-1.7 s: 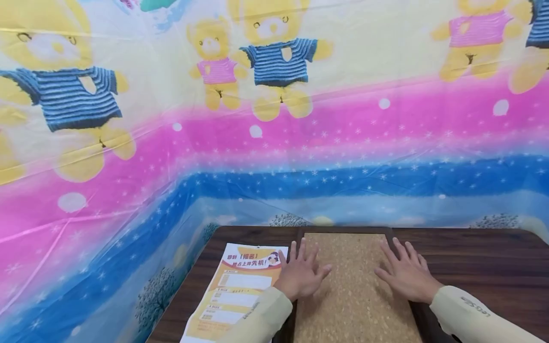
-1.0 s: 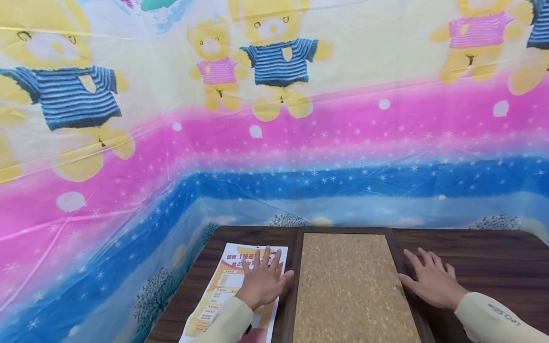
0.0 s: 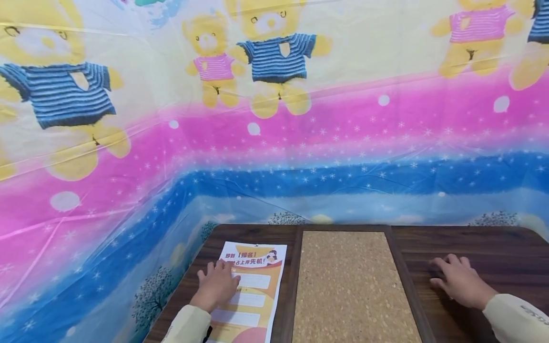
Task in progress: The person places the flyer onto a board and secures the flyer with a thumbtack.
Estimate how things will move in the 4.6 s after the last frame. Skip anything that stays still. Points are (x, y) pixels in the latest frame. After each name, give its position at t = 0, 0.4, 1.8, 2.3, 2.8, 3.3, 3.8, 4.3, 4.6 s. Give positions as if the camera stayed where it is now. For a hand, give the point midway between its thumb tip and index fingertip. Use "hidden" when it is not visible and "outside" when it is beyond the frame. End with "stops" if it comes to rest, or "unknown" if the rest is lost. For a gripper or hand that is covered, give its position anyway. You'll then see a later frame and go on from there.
orange and white printed flyer: (240, 293) (240, 293) (240, 293) (239, 293) (236, 289) (234, 284) (236, 273) (261, 272) (274, 271)
small thumbtack: hidden (450, 297) (448, 295) (447, 294) (446, 290) (437, 275) (436, 266) stops
left hand: (232, 266) (215, 269) (206, 294) (205, 293) unknown
right hand: (415, 268) (426, 276) (433, 289) (434, 288) (438, 284) (430, 272) (432, 263) (432, 260) (429, 258)

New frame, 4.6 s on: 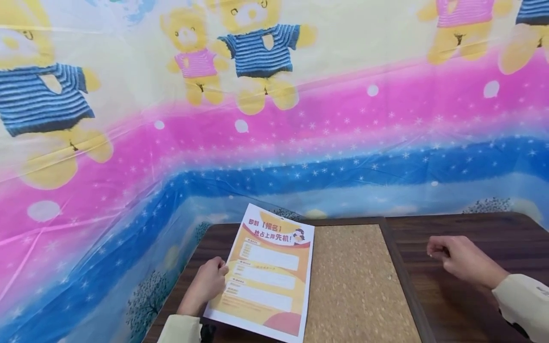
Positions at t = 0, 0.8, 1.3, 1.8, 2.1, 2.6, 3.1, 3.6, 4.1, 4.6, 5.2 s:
orange and white printed flyer: (266, 272) (305, 279) (326, 279) (336, 281) (343, 281) (345, 278) stops
small thumbtack: (429, 254) (422, 251) (415, 248) (409, 245) (394, 241) (362, 234) (350, 230) (338, 230) stops
left hand: (224, 264) (263, 267) (281, 275) (290, 278) (294, 281) stops
right hand: (423, 250) (413, 248) (407, 245) (401, 242) (384, 240) (355, 232) (342, 229) (330, 228) stops

